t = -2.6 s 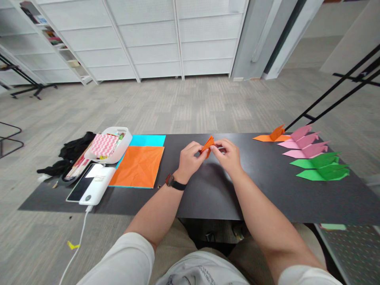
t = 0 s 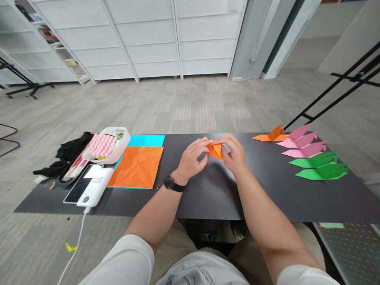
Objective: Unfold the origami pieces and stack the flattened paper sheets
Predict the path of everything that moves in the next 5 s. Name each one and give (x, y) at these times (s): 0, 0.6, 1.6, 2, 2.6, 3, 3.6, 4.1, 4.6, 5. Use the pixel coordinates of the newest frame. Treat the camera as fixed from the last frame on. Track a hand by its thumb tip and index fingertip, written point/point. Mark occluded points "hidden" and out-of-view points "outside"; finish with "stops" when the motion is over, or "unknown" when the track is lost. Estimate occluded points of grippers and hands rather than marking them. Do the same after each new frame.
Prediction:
orange origami paper: (215, 150) (214, 149) (212, 147) (210, 147) (210, 149) (206, 145) (197, 137) stops
left hand: (206, 154)/(210, 154) (206, 153)/(209, 152) (203, 152)/(205, 147) (203, 147)/(203, 148) (206, 150)/(203, 142) (206, 149)/(200, 139) (198, 141)/(191, 136) (196, 141)/(191, 135) (195, 142)/(190, 135) (196, 141)/(190, 138)
right hand: (221, 145)/(214, 146) (220, 145)/(215, 145) (217, 145)/(215, 146) (215, 145)/(213, 143) (212, 150)/(211, 140) (210, 152)/(211, 140) (207, 153)/(211, 145) (210, 149)/(212, 148) (213, 148)/(215, 148) (210, 152)/(214, 136)

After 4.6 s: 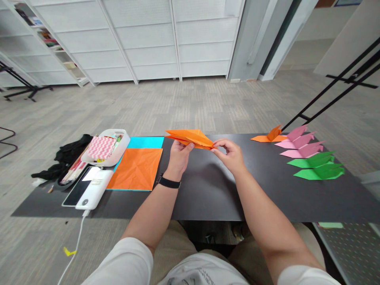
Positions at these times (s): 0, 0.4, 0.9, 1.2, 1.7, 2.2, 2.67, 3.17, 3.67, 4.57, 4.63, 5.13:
orange origami paper: (191, 139) (194, 138) (206, 147) (206, 147) (207, 147) (207, 144) (203, 144) (199, 141) (205, 140) (212, 146) (212, 146) (210, 142)
left hand: (194, 143)/(189, 136) (195, 142)/(189, 140) (204, 148)/(197, 138) (204, 149)/(198, 146) (203, 148)/(201, 142) (204, 151)/(204, 139) (199, 145)/(199, 144) (194, 141)/(192, 140) (201, 146)/(198, 143) (189, 144)/(189, 144) (189, 143)/(189, 143) (201, 148)/(194, 138)
right hand: (212, 149)/(214, 150) (209, 153)/(213, 137) (212, 148)/(214, 142) (211, 148)/(213, 143) (216, 146)/(216, 147) (213, 148)/(214, 150) (219, 142)/(215, 139) (209, 150)/(208, 150) (213, 145)/(213, 147) (236, 135)/(236, 138) (236, 135)/(236, 138) (229, 136)/(230, 139)

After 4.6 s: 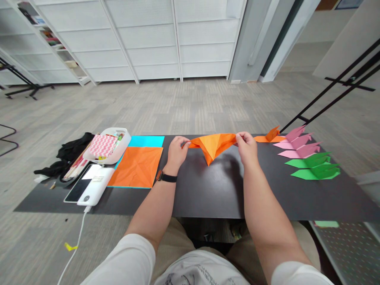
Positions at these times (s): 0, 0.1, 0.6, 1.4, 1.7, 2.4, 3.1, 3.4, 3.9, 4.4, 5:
orange origami paper: (211, 146) (211, 146) (209, 141) (205, 147) (205, 147) (220, 140) (219, 158) (209, 174) (209, 175) (207, 173) (210, 165)
left hand: (189, 143)/(189, 143) (189, 142)/(189, 142) (201, 147)/(194, 137) (193, 140)/(195, 145) (192, 139)/(194, 144) (202, 147)/(200, 142) (186, 151)/(191, 149) (184, 157)/(192, 153) (211, 187)/(208, 163) (194, 176)/(191, 153) (194, 174)/(197, 160)
right hand: (236, 135)/(235, 138) (235, 134)/(236, 137) (228, 136)/(229, 139) (221, 144)/(227, 133) (215, 150)/(215, 143) (236, 139)/(237, 134) (249, 157)/(245, 152) (232, 176)/(224, 178) (214, 181)/(210, 162) (220, 179)/(216, 159) (222, 176)/(223, 159)

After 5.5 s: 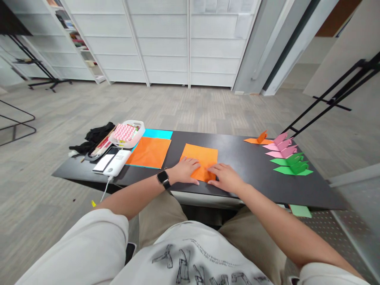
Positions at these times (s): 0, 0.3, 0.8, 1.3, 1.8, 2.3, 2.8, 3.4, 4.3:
orange origami paper: (199, 162) (201, 159) (197, 133) (174, 139) (151, 151) stops
left hand: (199, 183)/(200, 168) (198, 173)/(196, 173) (204, 156)/(202, 140) (162, 151)/(165, 151) (146, 161)/(149, 159) (159, 158)/(155, 150) (160, 157)/(155, 149) (160, 155)/(155, 147) (206, 143)/(209, 142)
right hand: (210, 181)/(207, 171) (206, 184)/(206, 176) (213, 144)/(211, 145) unknown

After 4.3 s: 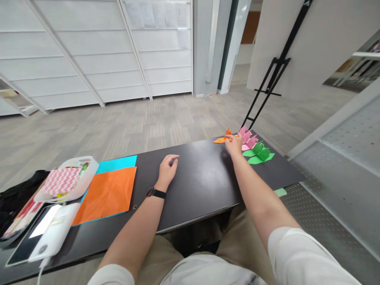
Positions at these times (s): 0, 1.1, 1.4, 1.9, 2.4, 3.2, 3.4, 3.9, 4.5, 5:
orange origami crane: (225, 138) (175, 163) (177, 166) (180, 168) (180, 164) (176, 152) (175, 153) (176, 158) stops
left hand: (176, 160)/(179, 158) (174, 158)/(173, 158) (178, 161)/(177, 161) (180, 163)/(178, 163) (180, 163)/(178, 162) (173, 158)/(171, 159) (177, 160)/(175, 157) (176, 161)/(176, 159) stops
right hand: (227, 141)/(226, 137) (183, 155)/(181, 149) (184, 155)/(180, 152) (183, 153)/(183, 154) (185, 152)/(186, 151) (176, 161)/(177, 158) (176, 161)/(178, 158) (179, 159)/(177, 157) (179, 161)/(175, 157) (177, 165)/(180, 160)

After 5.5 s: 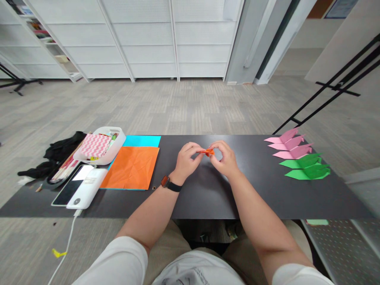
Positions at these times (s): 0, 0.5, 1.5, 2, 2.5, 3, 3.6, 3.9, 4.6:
left hand: (204, 152)/(206, 152) (204, 152)/(204, 148) (205, 156)/(209, 155) (206, 157)/(202, 157) (204, 152)/(199, 144) (202, 153)/(199, 139) (202, 153)/(201, 146) (202, 153)/(206, 149) (203, 153)/(204, 142)
right hand: (211, 154)/(210, 151) (212, 152)/(207, 152) (218, 147)/(212, 148) (216, 149)/(211, 150) (212, 150)/(210, 143) (211, 152)/(210, 145) (213, 150)/(214, 151) stops

